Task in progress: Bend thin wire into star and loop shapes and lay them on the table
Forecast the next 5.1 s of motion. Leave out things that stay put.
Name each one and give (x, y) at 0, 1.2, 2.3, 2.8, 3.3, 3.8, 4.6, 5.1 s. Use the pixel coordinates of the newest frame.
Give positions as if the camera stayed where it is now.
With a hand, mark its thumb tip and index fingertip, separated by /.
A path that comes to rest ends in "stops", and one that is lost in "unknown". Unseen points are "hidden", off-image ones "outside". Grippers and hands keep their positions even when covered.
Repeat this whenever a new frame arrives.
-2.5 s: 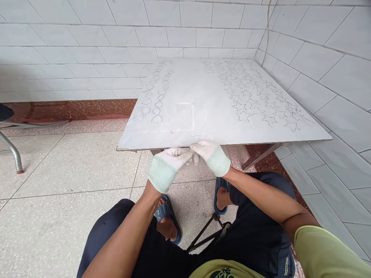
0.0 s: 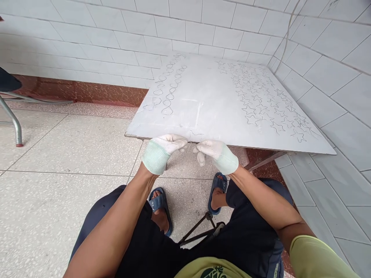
thin wire bent into a star: (194, 139) (195, 137) (198, 140) (196, 144) (198, 147) (204, 148) (203, 142) (200, 134)
right hand: (195, 145)/(194, 154) (195, 142)/(200, 151) (197, 142)/(196, 145) (194, 144)/(194, 150) (199, 147)/(199, 151) (205, 148)/(206, 153) (204, 141)/(208, 148) (207, 132)/(209, 139)

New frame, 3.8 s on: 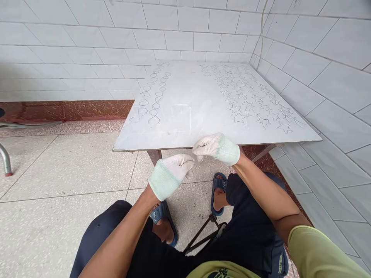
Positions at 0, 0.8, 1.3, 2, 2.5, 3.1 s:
thin wire bent into a star: (192, 153) (191, 148) (187, 140) (187, 142) (188, 142) (194, 135)
left hand: (191, 162)/(191, 174) (195, 158)/(189, 165) (188, 150)/(185, 156) (193, 153)/(189, 160) (192, 156)/(191, 165) (196, 146)/(192, 150)
right hand: (193, 153)/(195, 157) (191, 146)/(196, 153) (194, 136)/(197, 143) (191, 135)/(192, 139) (190, 138)/(194, 143) (227, 100)/(218, 114)

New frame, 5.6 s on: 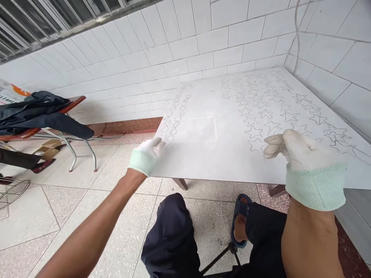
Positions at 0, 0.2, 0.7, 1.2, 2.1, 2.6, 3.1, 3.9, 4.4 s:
thin curved silver wire: hidden hidden (175, 154) (185, 169) (194, 164) (200, 165) (203, 167) (210, 185) (207, 195)
left hand: (164, 141)/(163, 141) (175, 161)/(172, 149) (179, 173)/(179, 166) (175, 176)/(182, 171) (186, 156)/(186, 156) (192, 161)/(195, 158) (195, 162)/(194, 163) (206, 170)/(206, 173) (200, 176)/(204, 175)
right hand: (282, 134)/(269, 146) (268, 135)/(255, 148) (212, 155)/(210, 168) (188, 178)/(190, 180) (201, 166)/(203, 171) unknown

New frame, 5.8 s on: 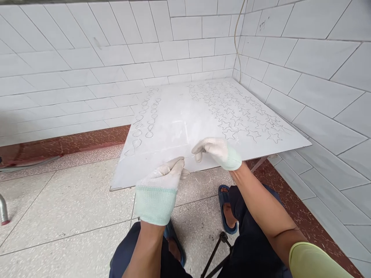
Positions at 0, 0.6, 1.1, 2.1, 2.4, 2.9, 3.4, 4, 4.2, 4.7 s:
thin curved silver wire: (194, 166) (197, 168) (188, 162) (185, 152) (186, 152) (186, 155) (186, 156) (184, 153) (182, 154) (187, 154)
left hand: (181, 160)/(183, 162) (186, 159)/(187, 162) (180, 158)/(182, 156) (180, 154)/(184, 155) (181, 152)/(184, 153) (181, 154)/(184, 154) (180, 156)/(180, 150) (178, 157)/(181, 153) (180, 158)/(182, 153) (184, 158)/(186, 156)
right hand: (198, 146)/(193, 153) (190, 154)/(192, 161) (189, 155)/(193, 162) (186, 150)/(190, 158) (187, 147)/(187, 153) (188, 151)/(189, 158) (189, 157)/(193, 165) (188, 147)/(190, 155) (183, 154)/(191, 165) (189, 151)/(189, 161)

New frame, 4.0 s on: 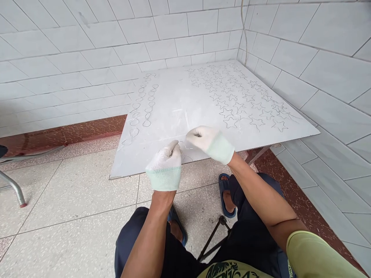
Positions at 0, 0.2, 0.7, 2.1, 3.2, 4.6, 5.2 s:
thin curved silver wire: (182, 142) (180, 143) (186, 143) (183, 144) (184, 147) (186, 151) (194, 163)
left hand: (176, 147)/(179, 142) (177, 147)/(180, 142) (182, 148)/(184, 145) (180, 146)/(181, 143) (185, 148)/(181, 153) (182, 146)/(179, 155) (193, 153)/(190, 151)
right hand: (186, 135)/(188, 144) (180, 143)/(189, 154) (187, 141)/(188, 150) (187, 147)/(186, 153) (186, 150)/(189, 157) (187, 138)/(189, 148) (190, 141)/(192, 147)

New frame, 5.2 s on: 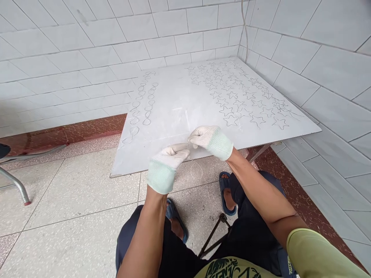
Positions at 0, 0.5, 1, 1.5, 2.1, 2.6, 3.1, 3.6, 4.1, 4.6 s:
thin curved silver wire: (194, 161) (190, 152) (190, 149) (188, 148) (185, 148) (183, 148) (184, 147) (182, 149) (180, 146) (181, 144)
right hand: (190, 139)/(192, 145) (187, 146)/(191, 154) (187, 143)/(188, 149) (188, 141)/(189, 148) (188, 149)/(189, 155) (187, 149)/(185, 156) (188, 145)/(191, 153) (183, 150)/(188, 158) (180, 147)/(187, 156) (181, 144)/(183, 154)

